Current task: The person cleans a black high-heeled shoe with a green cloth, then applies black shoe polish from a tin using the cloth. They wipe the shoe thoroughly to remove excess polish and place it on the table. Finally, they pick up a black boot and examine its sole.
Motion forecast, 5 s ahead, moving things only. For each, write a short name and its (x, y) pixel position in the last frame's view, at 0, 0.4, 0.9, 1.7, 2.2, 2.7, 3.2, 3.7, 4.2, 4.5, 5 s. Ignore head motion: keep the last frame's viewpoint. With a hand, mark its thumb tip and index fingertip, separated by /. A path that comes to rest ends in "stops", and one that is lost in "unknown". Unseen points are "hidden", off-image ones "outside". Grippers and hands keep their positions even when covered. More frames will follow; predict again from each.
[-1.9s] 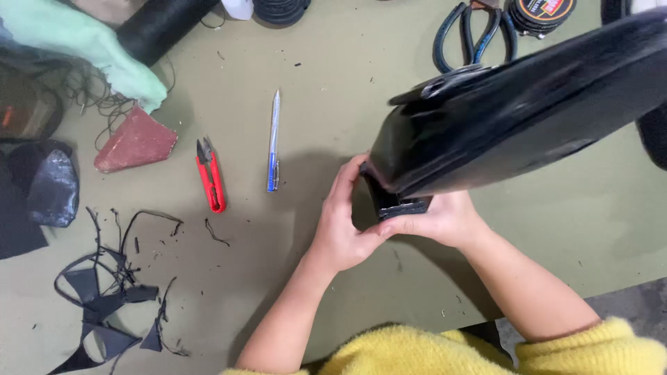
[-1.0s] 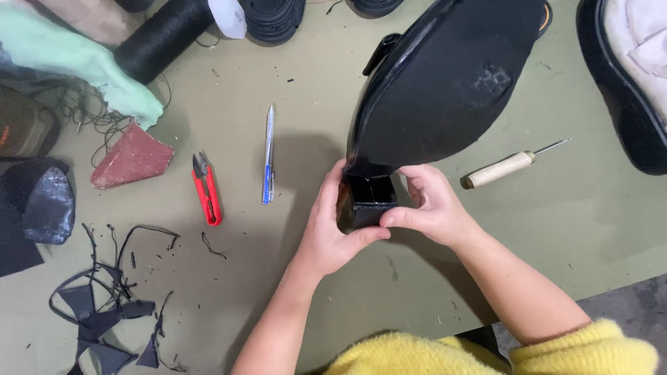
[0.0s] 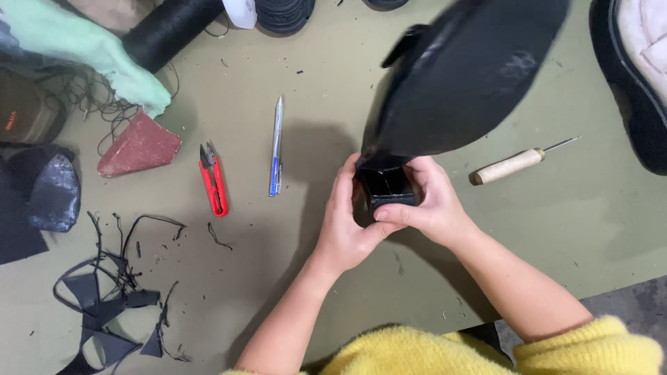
black high-heeled mule shoe: (438, 104) (420, 103) (398, 97) (372, 108) (371, 105) (371, 101) (386, 97) (395, 101) (381, 107) (372, 101) (352, 100)
left hand: (407, 223)/(362, 157) (411, 222)/(366, 154) (403, 212)/(371, 152) (380, 220)/(369, 154) (385, 210)/(369, 151) (386, 203)/(363, 144) (403, 217)/(357, 144) (407, 221)/(354, 146) (385, 209)/(362, 145) (379, 202)/(361, 153) (355, 189)/(355, 156)
right hand: (373, 219)/(379, 159) (377, 218)/(378, 153) (376, 192)/(374, 146) (371, 206)/(373, 144) (381, 197)/(375, 150) (382, 186)/(375, 155) (377, 179)/(369, 142) (365, 201)/(369, 154) (358, 200)/(369, 154) (365, 187)/(366, 153) (355, 210)/(360, 158)

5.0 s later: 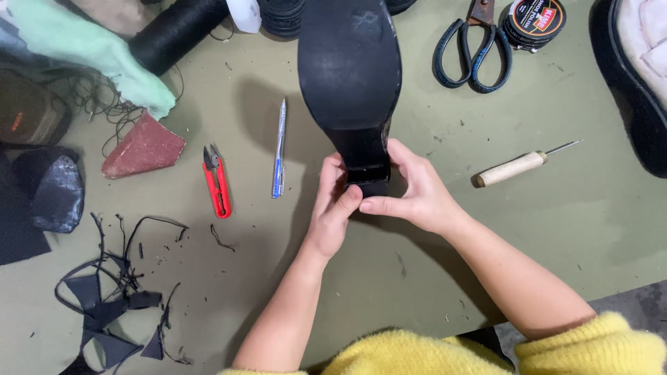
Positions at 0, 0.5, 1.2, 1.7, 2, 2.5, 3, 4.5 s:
black high-heeled mule shoe: (354, 99) (636, 53) (647, 75) (533, 50) (402, 68) (366, 105) (378, 131) (378, 131)
large blue-handled scissors: (475, 36) (475, 36) (475, 77) (155, 331) (99, 321) (119, 303) (125, 294) (144, 289)
wooden-handled awl: (518, 166) (518, 166) (518, 166) (518, 166) (518, 166) (518, 166) (518, 166) (530, 155)
left hand: (357, 187)/(356, 155) (500, 88)/(526, 42) (497, 131)/(471, 131) outside/(182, 347) (166, 348)/(151, 355) (198, 318)/(173, 342) (202, 313)/(179, 331) (357, 259)/(359, 240)
right hand: (357, 209)/(362, 157) (575, 108)/(599, 65) (641, 102)/outside (492, 142)/(507, 97) (415, 156)/(439, 105) (400, 178)/(422, 104) (429, 175)/(431, 111) (562, 148)/(550, 135)

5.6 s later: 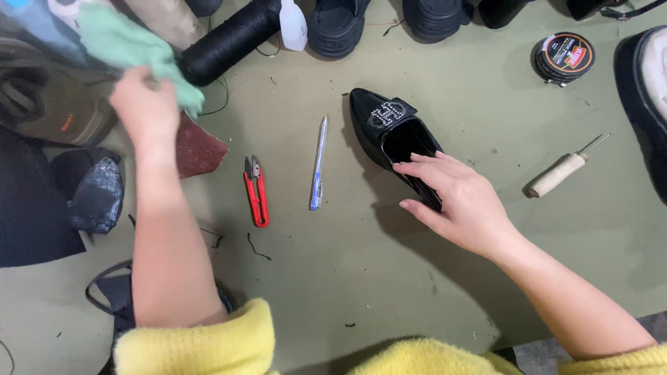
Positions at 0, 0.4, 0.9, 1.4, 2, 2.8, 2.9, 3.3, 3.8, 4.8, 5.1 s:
black high-heeled mule shoe: (401, 141) (406, 146) (405, 142) (404, 147) (415, 140) (422, 131) (425, 128) (422, 129) (404, 138) (425, 175) (415, 178)
green cloth: (135, 52) (111, 120) (352, 144) (394, 84) (434, 173) (393, 157) (392, 157) (385, 163) (395, 148) (324, 205) (321, 145)
left hand: (164, 79)/(153, 70) (100, 131)/(79, 98) (390, 168)/(359, 143) (406, 94)/(404, 88) (433, 205)/(438, 200) (466, 173)/(423, 154) (486, 161)/(421, 141) (462, 159)/(410, 151) (457, 170)/(426, 179) (315, 199)/(313, 180) (298, 133)/(301, 109)
right hand: (405, 201)/(398, 170) (425, 211)/(405, 165) (431, 223)/(405, 169) (433, 216)/(409, 167) (468, 298)/(450, 220) (489, 275)/(456, 218) (488, 275)/(454, 217) (476, 297)/(458, 218) (448, 302)/(448, 219) (438, 244)/(484, 191) (435, 245)/(465, 203)

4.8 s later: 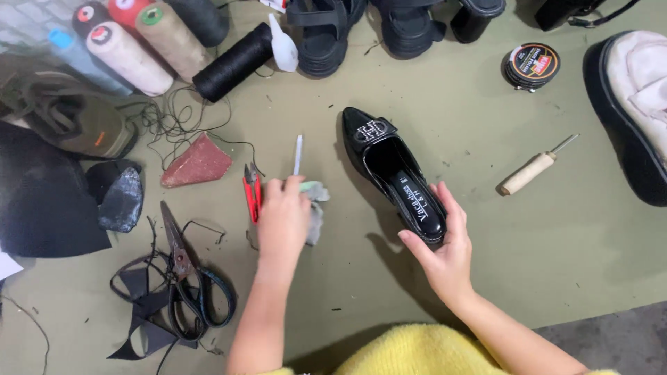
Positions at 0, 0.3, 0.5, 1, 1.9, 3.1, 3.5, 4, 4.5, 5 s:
black high-heeled mule shoe: (394, 174) (385, 175) (371, 179) (372, 177) (377, 140) (395, 174) (396, 170) (390, 139) (385, 136) (378, 136)
green cloth: (311, 203) (300, 149) (345, 112) (341, 144) (397, 154) (348, 102) (373, 192) (364, 154) (363, 162) (365, 162)
left hand: (303, 198)/(302, 182) (279, 139)/(281, 119) (343, 112)/(349, 100) (351, 108)/(340, 109) (442, 194)/(430, 166) (352, 105)/(360, 97) (370, 215)/(383, 187) (451, 185)/(396, 145) (457, 170)/(389, 139) (457, 173)/(391, 145)
right hand: (405, 233)/(444, 185) (402, 235)/(427, 196) (388, 247)/(397, 212) (391, 246)/(397, 214) (393, 247)/(437, 199) (393, 231)/(429, 188) (395, 231)/(432, 187) (399, 233)/(429, 193) stops

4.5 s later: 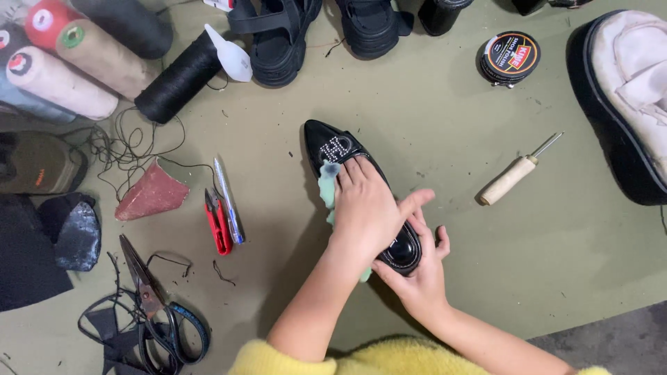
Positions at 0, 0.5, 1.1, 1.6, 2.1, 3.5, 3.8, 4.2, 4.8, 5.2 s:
black high-heeled mule shoe: (352, 154) (344, 155) (362, 194) (356, 187) (351, 175) (403, 177) (413, 169) (411, 166) (398, 195) (385, 198)
green cloth: (329, 185) (332, 185) (272, 96) (338, 212) (372, 230) (327, 152) (354, 117) (356, 153) (321, 173) (279, 179)
left hand: (431, 191)/(357, 157) (430, 195)/(359, 162) (291, 126)/(288, 102) (380, 256)/(348, 212) (381, 280)/(389, 259) (287, 167)/(290, 149) (363, 118)/(373, 103) (344, 94)/(365, 101) (300, 139)/(309, 122) (247, 144)/(246, 122)
right hand: (374, 264)/(405, 218) (371, 264)/(406, 217) (367, 264)/(401, 214) (375, 263)/(398, 216) (397, 273)/(400, 238) (448, 227)/(453, 193) (465, 215)/(449, 198) (467, 213)/(453, 196) (443, 248)/(461, 211) (469, 245)/(459, 199)

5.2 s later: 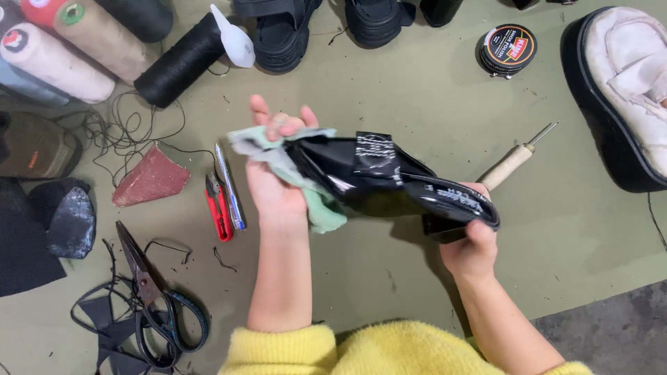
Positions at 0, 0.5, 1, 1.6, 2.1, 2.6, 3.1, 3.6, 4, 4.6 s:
black high-heeled mule shoe: (391, 182) (414, 235) (351, 251) (352, 204) (350, 187) (367, 172) (345, 139) (343, 136) (338, 141) (343, 143)
green cloth: (287, 161) (391, 197) (385, 199) (187, 200) (397, 183) (286, 102) (322, 141) (339, 160) (343, 159) (350, 159)
left hand: (255, 125)/(255, 102) (343, 172)/(429, 167) (362, 158)/(379, 195) (96, 162)/(147, 162) (499, 225)/(468, 154) (263, 147)/(262, 133) (420, 162)/(352, 147) (418, 169)/(367, 150) (417, 160)/(354, 148) (417, 189)/(371, 163)
right hand: (474, 226)/(463, 184) (494, 225)/(460, 199) (430, 220)/(432, 159) (398, 206)/(455, 115) (418, 195)/(490, 137) (385, 231)/(460, 163) (390, 245)/(440, 172) (391, 248)/(442, 172) (389, 249)/(442, 174) (395, 249)/(429, 177)

